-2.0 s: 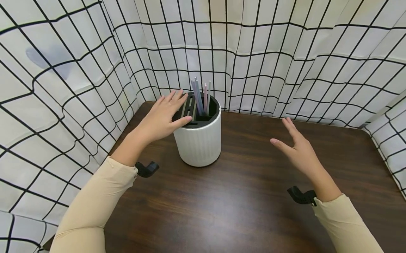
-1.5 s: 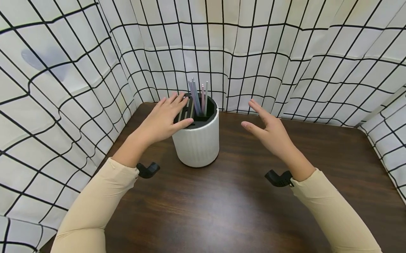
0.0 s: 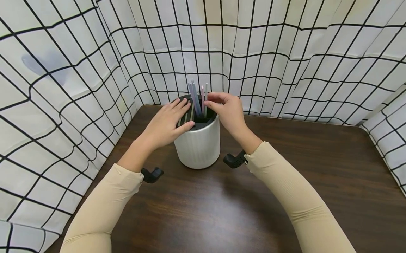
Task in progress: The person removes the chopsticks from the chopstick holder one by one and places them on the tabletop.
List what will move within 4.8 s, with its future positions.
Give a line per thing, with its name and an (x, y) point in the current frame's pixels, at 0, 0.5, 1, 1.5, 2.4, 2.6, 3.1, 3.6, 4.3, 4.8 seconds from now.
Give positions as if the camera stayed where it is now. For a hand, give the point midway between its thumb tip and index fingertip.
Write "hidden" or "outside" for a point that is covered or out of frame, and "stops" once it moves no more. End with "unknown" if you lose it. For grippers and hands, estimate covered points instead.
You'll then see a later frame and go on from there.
pale green chopstick: (206, 100) (209, 95) (244, 69) (256, 111) (235, 161) (235, 162) (233, 163) stops
right hand: (197, 99) (201, 90) (241, 56) (257, 88) (230, 140) (229, 141) (229, 141) (232, 135) (222, 109) (210, 103)

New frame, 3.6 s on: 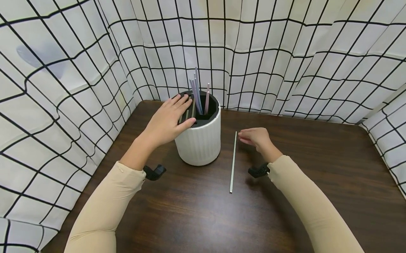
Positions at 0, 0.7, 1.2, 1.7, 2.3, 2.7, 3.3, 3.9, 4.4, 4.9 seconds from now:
pink chopstick: (207, 99) (207, 99) (207, 99) (207, 99) (207, 98) (210, 93) (230, 77) (269, 87) (262, 122) (254, 143)
right hand: (233, 132) (223, 106) (212, 100) (201, 101) (196, 100) (201, 87) (227, 64) (276, 61) (261, 95) (250, 117)

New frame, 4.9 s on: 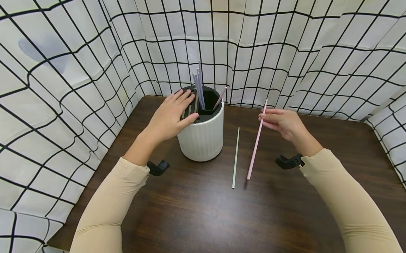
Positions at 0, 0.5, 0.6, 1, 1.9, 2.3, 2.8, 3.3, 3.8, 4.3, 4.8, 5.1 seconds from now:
pink chopstick: (258, 139) (252, 150) (252, 151) (250, 155) (250, 158) stops
pink chopstick: (220, 98) (220, 98) (220, 98) (220, 98) (220, 98) (220, 98) (220, 98) (220, 98) (220, 98) (214, 98) (217, 85) (231, 76)
right hand: (254, 113) (248, 126) (246, 127) (244, 132) (244, 135) (244, 134) (242, 114) (231, 102) (216, 96) (210, 94) (218, 73) (238, 59)

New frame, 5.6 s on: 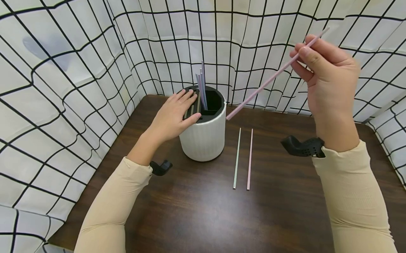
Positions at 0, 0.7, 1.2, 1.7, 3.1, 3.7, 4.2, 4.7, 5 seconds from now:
pink chopstick: (278, 73) (272, 134) (266, 153) (262, 160) (259, 161) stops
right hand: (292, 46) (271, 103) (261, 124) (253, 133) (247, 115) (230, 89) (211, 77) (197, 76) (195, 76)

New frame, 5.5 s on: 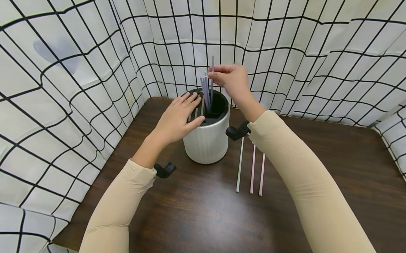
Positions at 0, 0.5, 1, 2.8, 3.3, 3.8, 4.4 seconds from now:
purple chopstick: (212, 84) (234, 64) (283, 59) (275, 164) (276, 165) (275, 166) (275, 170)
right hand: (201, 72) (227, 44) (289, 34) (267, 140) (266, 141) (271, 142) (264, 121)

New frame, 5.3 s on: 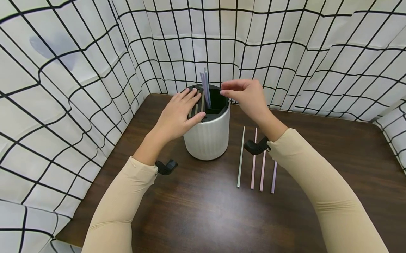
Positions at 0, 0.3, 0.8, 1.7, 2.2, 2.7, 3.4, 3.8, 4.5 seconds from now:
light blue chopstick: (207, 91) (207, 91) (207, 91) (207, 91) (213, 87) (258, 61) (305, 122) (293, 152) (289, 164)
right hand: (214, 89) (204, 89) (200, 90) (200, 93) (204, 85) (253, 55) (303, 98) (288, 131) (279, 143)

